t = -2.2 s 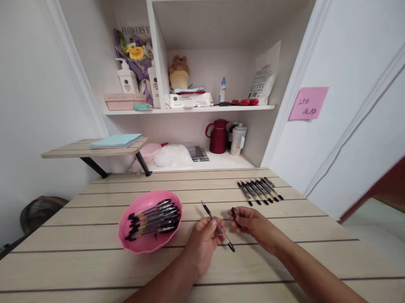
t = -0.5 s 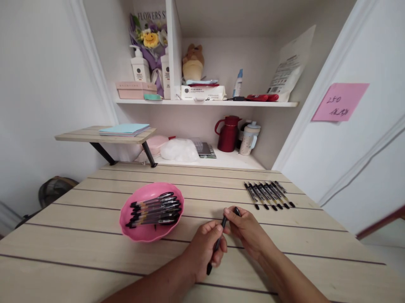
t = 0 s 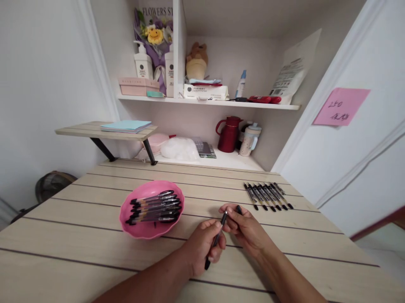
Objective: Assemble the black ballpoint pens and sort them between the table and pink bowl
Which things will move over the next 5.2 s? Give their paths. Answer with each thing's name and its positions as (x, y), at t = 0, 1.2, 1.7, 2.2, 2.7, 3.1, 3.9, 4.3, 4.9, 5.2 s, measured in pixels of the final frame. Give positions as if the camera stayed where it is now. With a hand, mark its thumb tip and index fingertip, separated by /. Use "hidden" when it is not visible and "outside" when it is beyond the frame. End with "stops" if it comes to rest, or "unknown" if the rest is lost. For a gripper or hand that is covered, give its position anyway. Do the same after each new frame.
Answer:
clear pen cap with black clip: (239, 210) (241, 192) (226, 186) (232, 196) (239, 191) (240, 191) (242, 193) stops
right hand: (230, 208)/(224, 211) (238, 196)/(239, 198) (228, 189)/(227, 190) (238, 194)/(236, 194) (244, 193)/(246, 193) (247, 193)/(248, 194) (251, 202)/(251, 199) (249, 200)/(247, 196) (247, 200)/(251, 203) (247, 200)/(251, 202)

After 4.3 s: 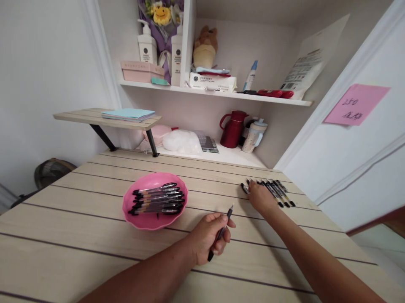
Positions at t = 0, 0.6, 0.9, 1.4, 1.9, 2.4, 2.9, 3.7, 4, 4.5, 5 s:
right hand: (251, 195)/(250, 191) (249, 195)/(253, 198) (250, 195)/(253, 197) (250, 194)/(254, 196) (265, 207)/(267, 211) (260, 203)/(263, 208) (268, 203)/(273, 210) (268, 204)/(270, 206) (268, 203)/(269, 205) (280, 208)/(282, 212) (275, 204)/(277, 207)

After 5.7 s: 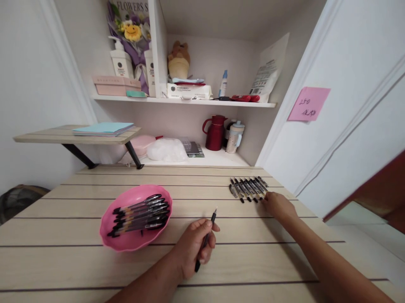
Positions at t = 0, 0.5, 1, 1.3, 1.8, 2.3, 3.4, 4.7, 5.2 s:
right hand: (265, 201)/(266, 203) (276, 199)/(276, 202) (270, 200)/(272, 203) (274, 197)/(276, 202) (273, 194)/(275, 199) (273, 196)/(276, 201) (274, 186)/(275, 189) unknown

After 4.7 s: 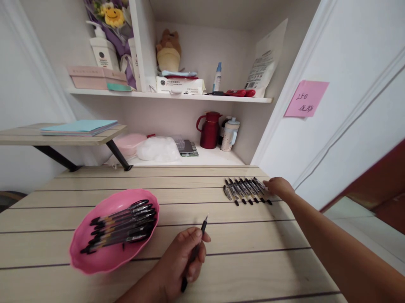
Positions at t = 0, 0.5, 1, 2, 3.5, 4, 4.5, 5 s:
black ballpoint pen: (195, 253) (195, 255) (194, 251) (224, 204) (224, 193) stops
left hand: (201, 230)/(208, 240) (201, 230)/(208, 238) (199, 229)/(206, 233) (225, 196)/(223, 198) (225, 188)/(222, 191) (227, 190)/(223, 191) (226, 194)/(224, 191) (222, 189)/(220, 188)

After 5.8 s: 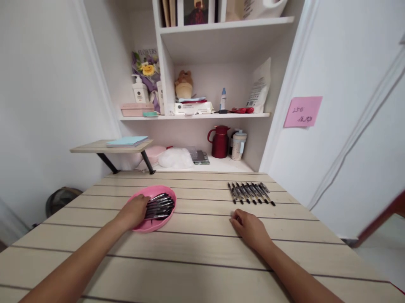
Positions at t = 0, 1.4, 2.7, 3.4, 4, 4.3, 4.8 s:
black ballpoint pen: hidden (210, 226) (202, 221) (201, 222) (201, 219) (201, 220) (198, 213)
right hand: (234, 219)/(235, 223) (211, 198)/(213, 205) (209, 196)/(211, 201) (210, 197)/(210, 203) (211, 197)/(209, 199) (214, 197)/(213, 197) (214, 197)/(214, 197)

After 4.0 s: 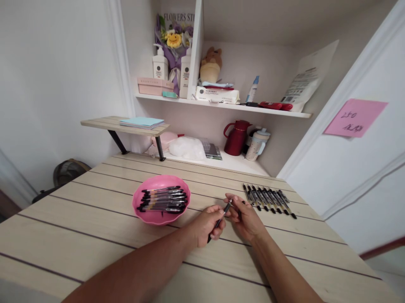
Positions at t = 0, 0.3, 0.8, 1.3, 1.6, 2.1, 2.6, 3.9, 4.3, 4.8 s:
black ballpoint pen: (220, 221) (219, 222) (216, 214) (220, 212) (217, 210) (213, 212) (215, 209) stops
clear pen cap with black clip: (238, 210) (239, 212) (239, 213) (233, 216) (229, 207) (224, 203) (240, 190) (243, 192) stops
left hand: (227, 210)/(227, 215) (226, 211)/(227, 216) (231, 217)/(225, 215) (231, 223)/(229, 220) (229, 216)/(225, 216) (226, 211)/(223, 210) (224, 213)/(223, 209) stops
right hand: (234, 199)/(229, 199) (236, 199)/(233, 198) (235, 198)/(234, 199) (231, 199)/(229, 200) (242, 196)/(242, 195) (225, 207)/(229, 214) (245, 195)/(246, 196) (245, 196)/(247, 196) (246, 194)/(248, 199) (252, 204)/(249, 202)

